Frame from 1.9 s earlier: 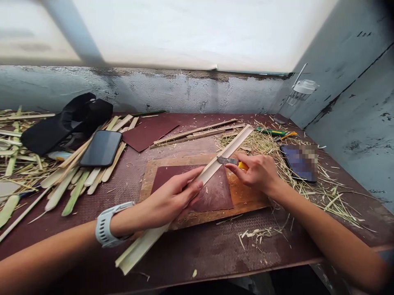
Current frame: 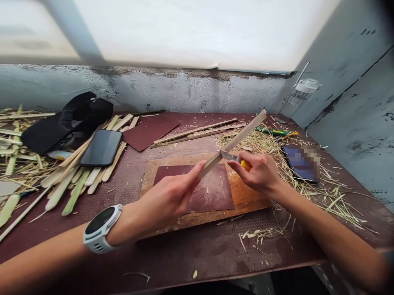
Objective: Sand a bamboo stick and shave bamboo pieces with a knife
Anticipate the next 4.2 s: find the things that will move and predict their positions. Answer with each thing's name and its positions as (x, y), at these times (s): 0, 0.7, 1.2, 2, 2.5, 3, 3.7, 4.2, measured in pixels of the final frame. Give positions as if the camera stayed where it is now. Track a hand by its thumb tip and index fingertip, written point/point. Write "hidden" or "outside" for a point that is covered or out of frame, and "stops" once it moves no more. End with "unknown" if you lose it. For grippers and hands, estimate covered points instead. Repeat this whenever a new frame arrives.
split bamboo strip with green back: (202, 172) (205, 178) (198, 181) (206, 177) (197, 174) (177, 159) (197, 153) (195, 153)
yellow utility knife: (243, 163) (242, 165) (240, 163) (244, 165) (258, 150) (242, 157) (290, 141) (286, 145)
left hand: (195, 186)/(208, 162) (200, 189)/(211, 166) (198, 186)/(209, 168) (197, 190)/(211, 165) (194, 183)/(204, 162) (189, 158)/(190, 147) (183, 167)/(192, 152) (182, 162)/(174, 164)
right hand: (227, 164)/(240, 168) (226, 167)/(238, 169) (224, 166)/(239, 167) (227, 167)/(238, 168) (247, 145)/(257, 157) (232, 158)/(241, 159) (269, 134)/(272, 125) (267, 137)/(268, 131)

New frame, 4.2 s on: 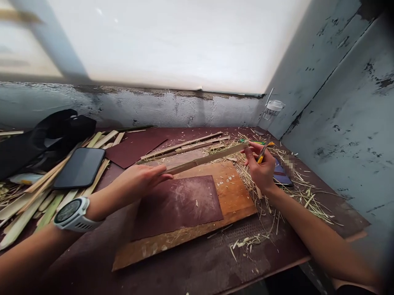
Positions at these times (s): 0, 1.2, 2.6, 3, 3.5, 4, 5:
split bamboo strip with green back: (183, 167) (203, 158) (188, 154) (184, 165) (160, 190) (168, 184) (190, 215)
yellow utility knife: (262, 155) (265, 151) (254, 164) (243, 177) (230, 181) (246, 172) (231, 185)
left hand: (171, 177)/(163, 180) (156, 155)/(151, 171) (139, 137)/(130, 139) (162, 152)/(161, 160) (165, 157)/(170, 153) (180, 181)/(186, 181) (198, 198)/(211, 191)
right hand: (246, 149)/(247, 144) (254, 140)/(255, 146) (234, 167)/(240, 167) (221, 183)/(229, 183) (218, 190)/(225, 186) (235, 171)/(241, 176) (218, 187)/(232, 194)

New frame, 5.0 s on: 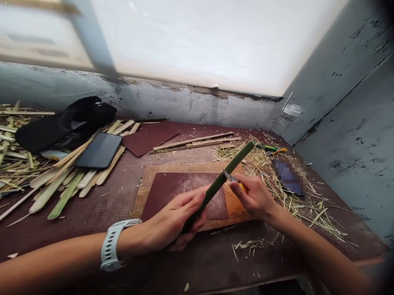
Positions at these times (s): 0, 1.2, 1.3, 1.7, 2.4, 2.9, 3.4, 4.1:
split bamboo strip with green back: (198, 208) (198, 202) (199, 204) (197, 202) (193, 201) stops
yellow utility knife: (240, 185) (247, 178) (255, 166) (235, 183) (243, 174) (242, 176) (240, 177) (246, 172)
right hand: (228, 185)/(240, 195) (235, 173)/(247, 184) (240, 167)/(253, 180) (225, 185)/(238, 194) (230, 173)/(242, 183) (229, 175)/(243, 185) (230, 173)/(245, 185) (234, 167)/(249, 178)

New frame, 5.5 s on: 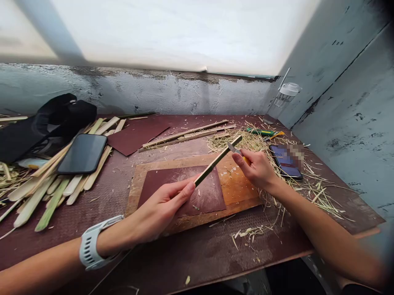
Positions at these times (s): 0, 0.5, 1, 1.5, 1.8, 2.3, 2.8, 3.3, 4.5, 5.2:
split bamboo strip with green back: (185, 195) (185, 195) (182, 195) (182, 194) (183, 195) (181, 199) (185, 204) (187, 197) (186, 197) (184, 194)
yellow utility knife: (243, 157) (245, 157) (248, 155) (249, 153) (250, 152) (257, 149) (232, 170) (235, 168) (243, 155) (235, 162)
left hand: (198, 186)/(207, 185) (198, 186)/(206, 180) (198, 184)/(205, 186) (197, 183)/(188, 202) (198, 181)/(184, 203) (195, 183)/(194, 195) (199, 183)/(195, 210) (200, 187)/(190, 209) (202, 187)/(193, 203) (198, 183)/(186, 203)
right hand: (231, 157)/(247, 167) (235, 153)/(249, 164) (234, 154)/(249, 164) (236, 151)/(250, 162) (235, 151)/(250, 162) (246, 141)/(257, 156) (219, 173)/(232, 179) (223, 164)/(236, 173) (227, 158)/(240, 169) (227, 156)/(237, 165)

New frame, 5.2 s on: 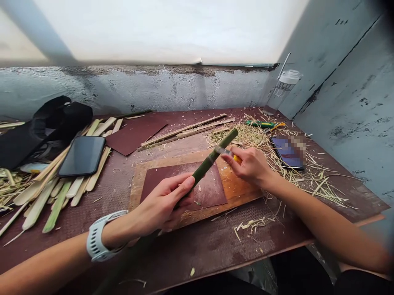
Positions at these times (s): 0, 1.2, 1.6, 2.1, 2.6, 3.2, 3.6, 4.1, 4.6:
split bamboo strip with green back: (183, 191) (183, 194) (184, 198) (185, 198) (186, 189) (188, 192) (192, 192) (189, 193) hidden
yellow utility knife: (235, 157) (238, 154) (235, 161) (236, 160) (251, 145) (231, 170) (232, 174) (240, 158) (230, 171)
left hand: (197, 179)/(187, 199) (197, 182)/(204, 170) (197, 184)/(207, 173) (198, 187)/(204, 173) (196, 186)/(205, 175) (199, 183)/(205, 169) (204, 191)/(210, 172) (202, 188)/(207, 171) unknown
right hand: (226, 151)/(237, 159) (227, 153)/(238, 161) (222, 160)/(236, 168) (226, 158)/(240, 166) (243, 137)/(252, 152) (217, 172)/(229, 177) (217, 177)/(227, 182) (227, 157)/(239, 168) (216, 173)/(232, 179)

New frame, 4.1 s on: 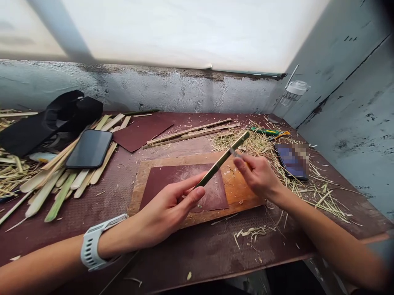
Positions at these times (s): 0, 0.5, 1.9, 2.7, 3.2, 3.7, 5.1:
split bamboo strip with green back: (192, 194) hidden (187, 193) (184, 188) (188, 190) (188, 192) (175, 183)
yellow utility knife: (245, 163) (234, 176) (255, 153) (258, 150) (255, 155) (248, 161) (267, 143)
right hand: (232, 162)/(243, 173) (220, 177)/(235, 183) (238, 154)/(252, 167) (244, 146)/(254, 160) (244, 153)/(254, 165) (240, 155)/(253, 166) (255, 136)/(265, 153)

